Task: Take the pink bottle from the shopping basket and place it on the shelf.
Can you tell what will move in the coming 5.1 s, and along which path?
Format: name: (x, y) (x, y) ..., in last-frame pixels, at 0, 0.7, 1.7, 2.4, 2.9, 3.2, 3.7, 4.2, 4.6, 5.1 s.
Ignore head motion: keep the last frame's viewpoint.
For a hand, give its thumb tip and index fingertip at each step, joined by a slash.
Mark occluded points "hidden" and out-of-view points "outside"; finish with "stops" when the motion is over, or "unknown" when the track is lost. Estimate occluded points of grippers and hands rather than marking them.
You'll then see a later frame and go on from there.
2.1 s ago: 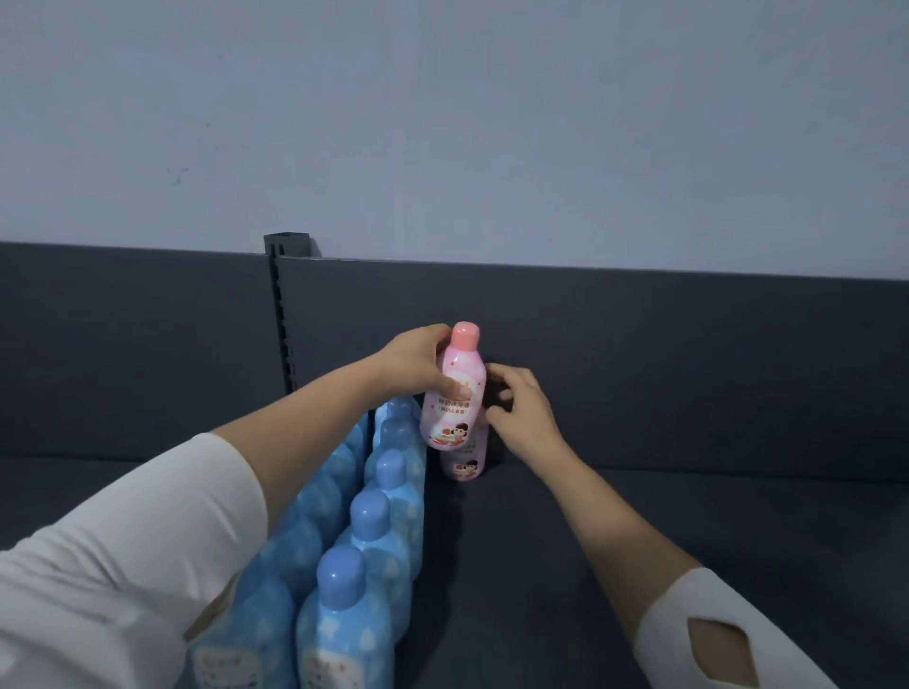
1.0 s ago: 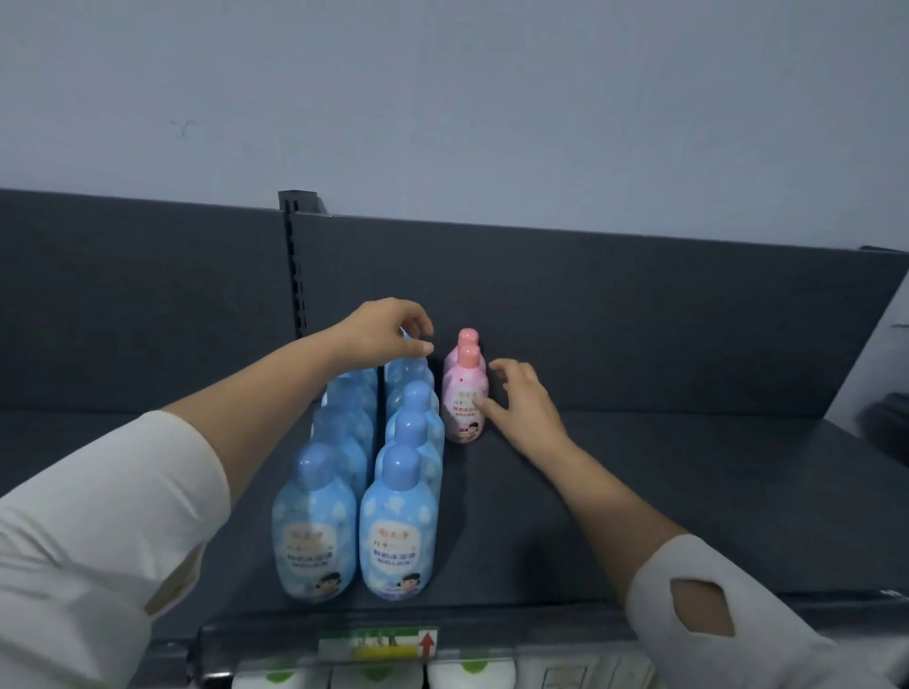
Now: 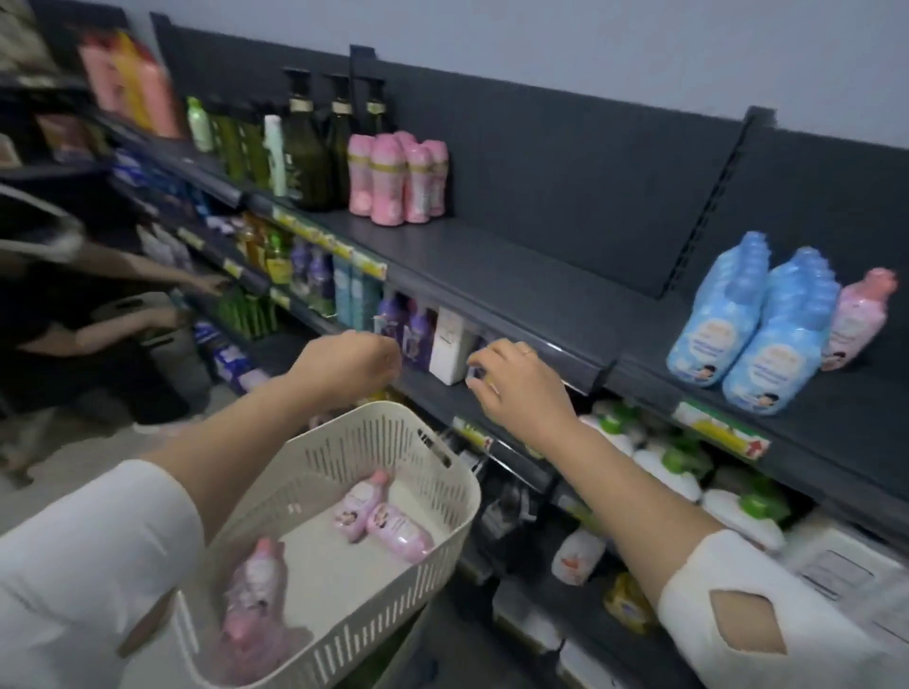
pink bottle with coral cap: (361, 506) (342, 499) (330, 459) (516, 342) (886, 426) outside (885, 381) (879, 368) (883, 357) (886, 342)
pink bottle with coral cap: (401, 533) (389, 531) (371, 478) (565, 387) outside outside outside outside outside outside
left hand: (398, 365)/(398, 363) (310, 507)/(312, 495) (322, 481)/(327, 458) (513, 379)/(512, 336) (864, 472)/(870, 402) outside (881, 409)/(860, 370) (902, 409)/(855, 366) (869, 388)/(854, 350) (871, 353)/(863, 301)
right hand: (469, 376)/(470, 358) (374, 508)/(386, 514) (362, 490)/(376, 457) (552, 400)/(576, 369) outside outside outside outside outside outside

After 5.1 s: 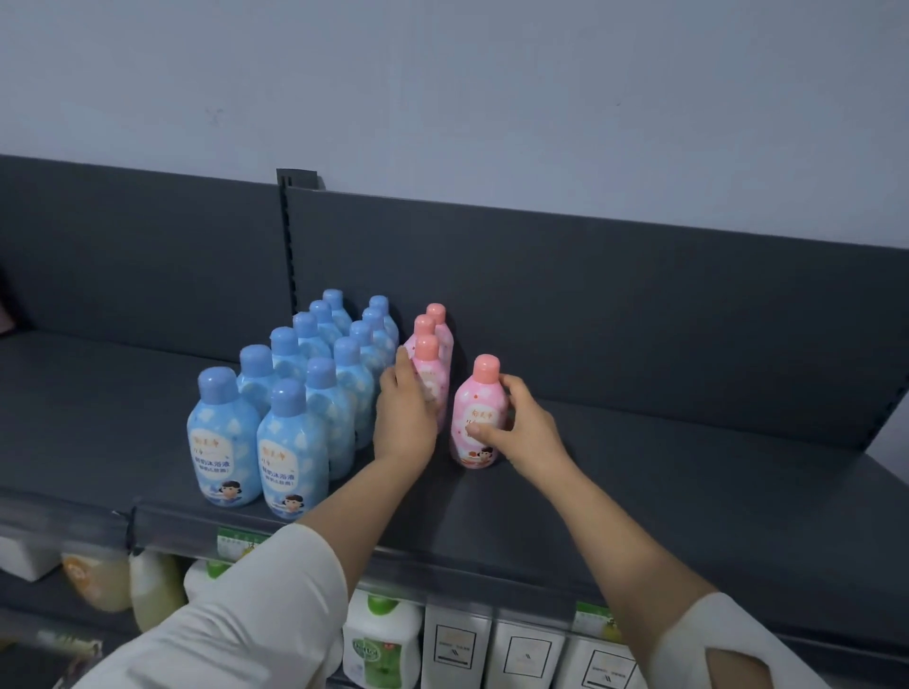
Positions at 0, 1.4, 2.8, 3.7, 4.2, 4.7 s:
pink bottle with coral cap: (429, 381) (408, 362) stops
pink bottle with coral cap: (479, 413) (416, 411) hidden hidden hidden hidden
left hand: (426, 393)/(407, 344) (375, 341)/(377, 321) outside outside outside outside
right hand: (470, 428)/(486, 379) (414, 430)/(431, 386) outside outside outside outside

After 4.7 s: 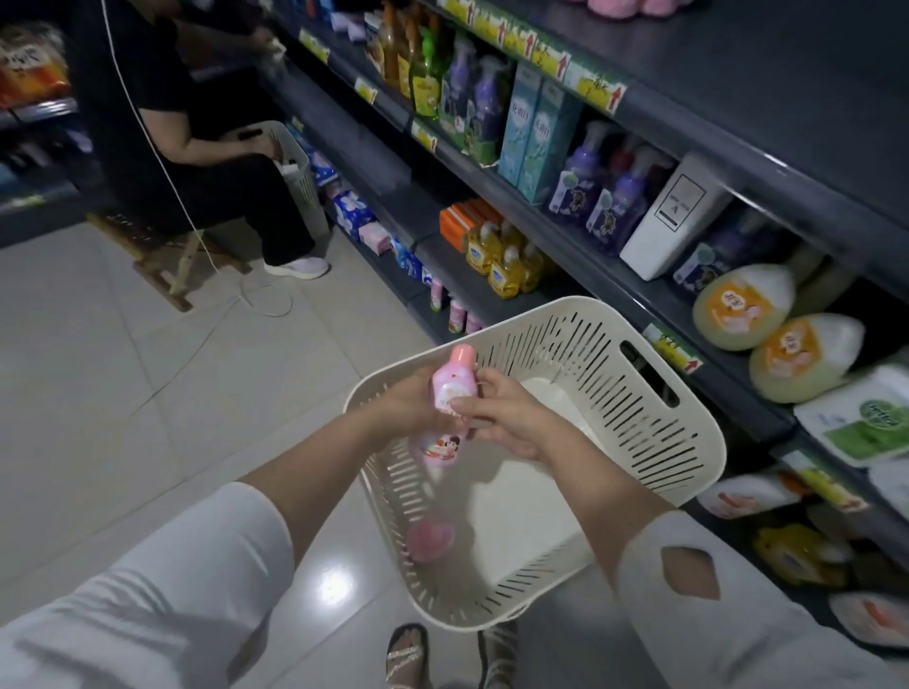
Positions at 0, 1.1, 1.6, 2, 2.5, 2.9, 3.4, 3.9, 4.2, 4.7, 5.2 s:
pink bottle with coral cap: (449, 405) (506, 358) outside hidden outside outside outside outside outside stops
pink bottle with coral cap: (429, 540) (528, 428) outside outside outside outside outside stops
left hand: (474, 435)/(458, 388) (512, 389)/(507, 325) outside outside outside outside outside outside outside outside (786, 413)/(760, 397)
right hand: (449, 404)/(454, 386) (526, 427)/(529, 400) outside outside outside outside outside outside outside outside (908, 465)/(887, 422)

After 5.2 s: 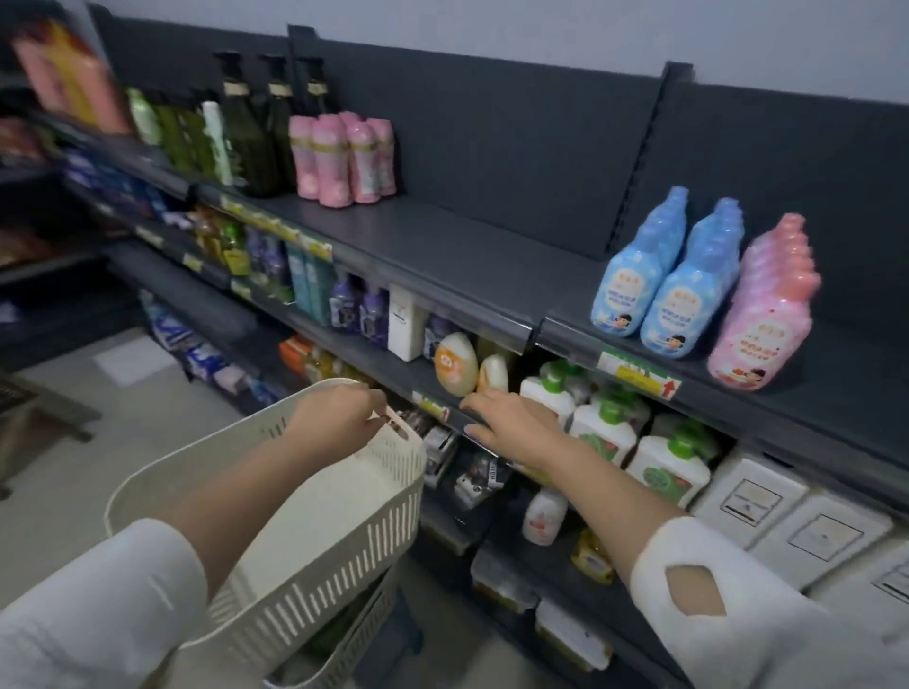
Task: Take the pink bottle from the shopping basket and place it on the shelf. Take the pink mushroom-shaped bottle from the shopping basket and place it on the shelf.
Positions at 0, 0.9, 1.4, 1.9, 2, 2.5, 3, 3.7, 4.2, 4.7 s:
cream slotted shopping basket: (291, 533) (276, 505) (182, 529) outside outside outside outside outside stops
pink mushroom-shaped bottle: hidden hidden hidden hidden hidden (229, 563) (229, 563) (229, 563) (229, 563) (243, 547)
pink mushroom-shaped bottle: hidden hidden hidden hidden hidden hidden hidden (310, 560) (310, 560) (329, 543)
left hand: (385, 408)/(383, 405) (140, 548)/(108, 488) outside outside outside outside outside outside (131, 615)/(149, 594) (226, 554)/(231, 537)
right hand: (465, 423)/(465, 404) (407, 434)/(412, 437) (326, 434)/(327, 437) (109, 544)/(115, 539) (101, 578)/(108, 576) outside outside (135, 688)/(127, 670) (278, 565)/(282, 539) (333, 515)/(329, 503)

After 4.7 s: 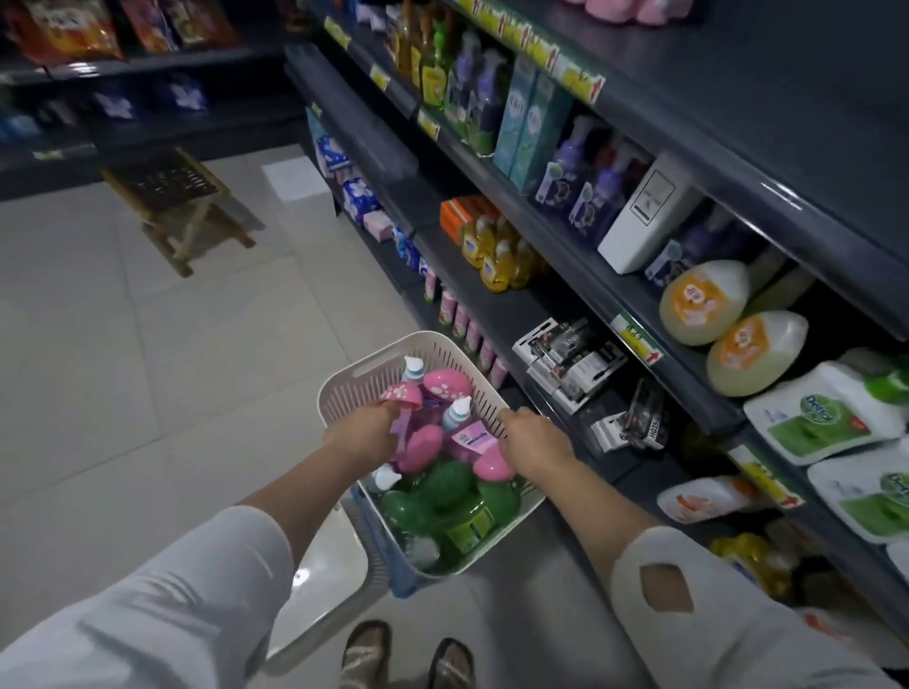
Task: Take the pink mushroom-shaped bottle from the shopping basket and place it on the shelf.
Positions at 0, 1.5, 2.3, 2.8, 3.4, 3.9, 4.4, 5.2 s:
pink mushroom-shaped bottle: (396, 416) (392, 435) (567, 347) outside outside outside outside outside
pink mushroom-shaped bottle: (486, 452) (456, 428) (650, 383) outside hidden outside outside outside
left hand: (398, 432)/(401, 414) (400, 442)/(400, 425) (577, 370)/(574, 333) outside outside outside outside outside
right hand: (510, 434)/(503, 415) (448, 446)/(462, 411) (646, 366)/(692, 338) outside unknown

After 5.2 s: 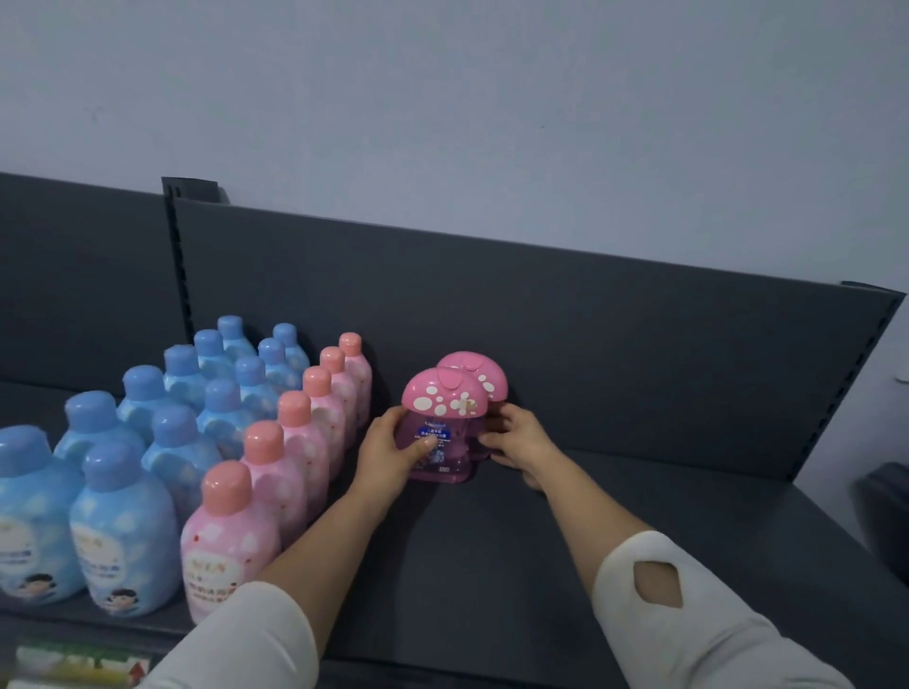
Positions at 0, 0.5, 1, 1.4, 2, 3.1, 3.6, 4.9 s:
pink mushroom-shaped bottle: (442, 423) (448, 417) (455, 418) (459, 421) (461, 425) (461, 425) hidden hidden
pink mushroom-shaped bottle: (476, 398) (475, 389) (468, 379) (457, 380) (457, 380) (457, 380) hidden hidden
left hand: (440, 440)/(421, 410) (438, 429)/(421, 400) (446, 431)/(435, 403) (451, 435)/(439, 407) (445, 460)/(422, 428) outside unknown
right hand: (481, 439)/(475, 410) (485, 437)/(481, 415) (490, 449)/(478, 426) (482, 464)/(470, 438) (486, 477)/(505, 446) outside outside outside

